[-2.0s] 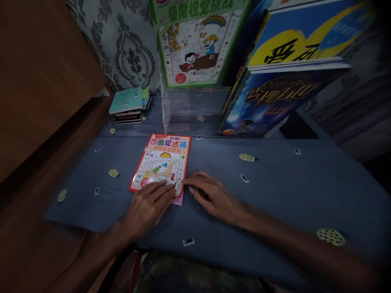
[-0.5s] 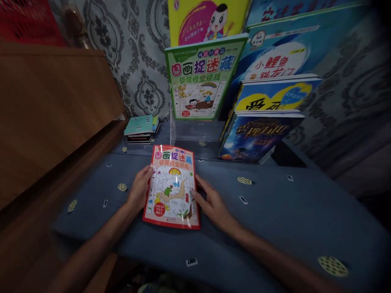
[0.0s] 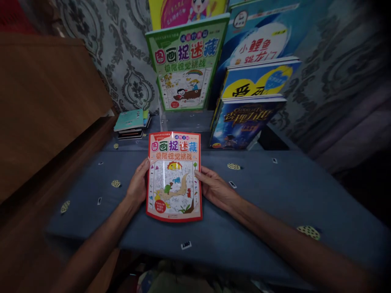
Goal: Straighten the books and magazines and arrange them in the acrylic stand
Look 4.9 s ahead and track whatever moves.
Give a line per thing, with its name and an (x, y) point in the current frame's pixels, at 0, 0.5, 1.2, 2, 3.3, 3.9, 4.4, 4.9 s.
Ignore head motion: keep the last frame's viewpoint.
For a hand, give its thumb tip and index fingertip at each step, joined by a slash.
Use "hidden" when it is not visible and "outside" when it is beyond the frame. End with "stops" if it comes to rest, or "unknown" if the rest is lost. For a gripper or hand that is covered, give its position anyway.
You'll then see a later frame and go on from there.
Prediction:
left hand: (153, 159)/(155, 158) (150, 160)/(155, 162) (152, 160)/(157, 161) (153, 160)/(159, 160) (150, 159)/(164, 158) (148, 157)/(168, 160) (152, 165)/(156, 162) (153, 165)/(164, 165)

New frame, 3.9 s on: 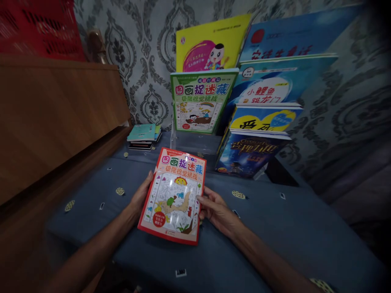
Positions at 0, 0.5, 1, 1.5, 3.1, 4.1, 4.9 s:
red picture puzzle book: (174, 195) (176, 193) (178, 192) (180, 194) (198, 188) (205, 70) (198, 93)
left hand: (156, 171)/(173, 177) (159, 179)/(163, 177) (159, 179)/(170, 181) (162, 183)/(166, 181) (181, 174)/(185, 168) (183, 87)/(181, 61) (182, 101)/(180, 89)
right hand: (196, 197)/(190, 188) (197, 197)/(192, 187) (199, 194)/(192, 186) (198, 195)/(191, 187) (211, 181)/(205, 167) (215, 81)/(226, 64) (213, 101)/(221, 81)

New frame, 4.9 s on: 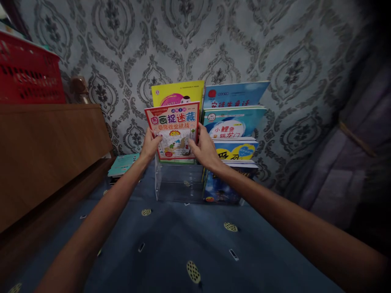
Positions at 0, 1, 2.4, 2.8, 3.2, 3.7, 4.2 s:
red picture puzzle book: (175, 132) (176, 138) stops
right hand: (188, 139)/(191, 123) (189, 150)/(194, 131) (193, 120)/(187, 112) (188, 120)/(192, 105) (190, 131)/(198, 107) (187, 139)/(195, 122) (188, 139)/(193, 123)

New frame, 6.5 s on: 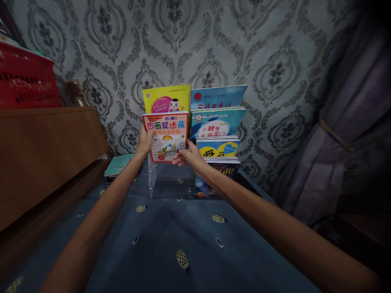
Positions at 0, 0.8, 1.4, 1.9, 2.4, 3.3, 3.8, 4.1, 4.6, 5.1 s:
left hand: (151, 131)/(150, 129) (153, 131)/(151, 128) (151, 132)/(150, 128) (152, 131)/(149, 128) (153, 133)/(146, 123) (209, 140)/(195, 119) (208, 138)/(193, 121) (206, 140)/(191, 122) (208, 139)/(192, 121) (203, 144)/(207, 121)
right hand: (178, 153)/(183, 140) (176, 156)/(182, 143) (177, 160)/(185, 146) (178, 160)/(182, 146) (180, 164)/(181, 151) (238, 106)/(232, 112) (241, 109)/(232, 119) (240, 116)/(231, 123) (239, 120)/(230, 128) (239, 126)/(230, 132)

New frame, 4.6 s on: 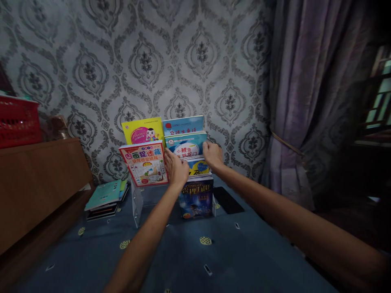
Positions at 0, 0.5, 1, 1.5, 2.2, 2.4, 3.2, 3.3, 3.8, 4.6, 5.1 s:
left hand: (181, 161)/(166, 146) (174, 167)/(175, 147) (147, 146)/(148, 138) (148, 143)/(147, 138) (148, 142)/(147, 138) (146, 143)/(146, 138) (145, 144)/(146, 136) (145, 145)/(146, 135) (146, 140)/(144, 140) (149, 140)/(143, 140) (149, 144)/(144, 140)
right hand: (204, 142)/(199, 149) (205, 147)/(200, 152) (207, 150)/(204, 150) (197, 169)/(188, 161) (173, 226)/(164, 222) (171, 234)/(162, 231) (170, 249)/(161, 246) stops

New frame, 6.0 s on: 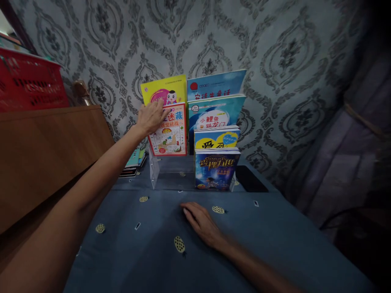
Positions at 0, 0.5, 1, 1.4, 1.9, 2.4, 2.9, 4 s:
small mint-green booklet: (134, 159) (134, 159) (134, 159) (134, 159) (126, 159) (126, 159) (120, 176) (149, 235)
left hand: (171, 108)/(163, 105) (169, 111)/(162, 108) (168, 116)/(163, 108) (142, 120)/(136, 111) (134, 167)/(134, 158) (128, 166)/(133, 161) (120, 191)/(129, 181) (111, 261)/(134, 254)

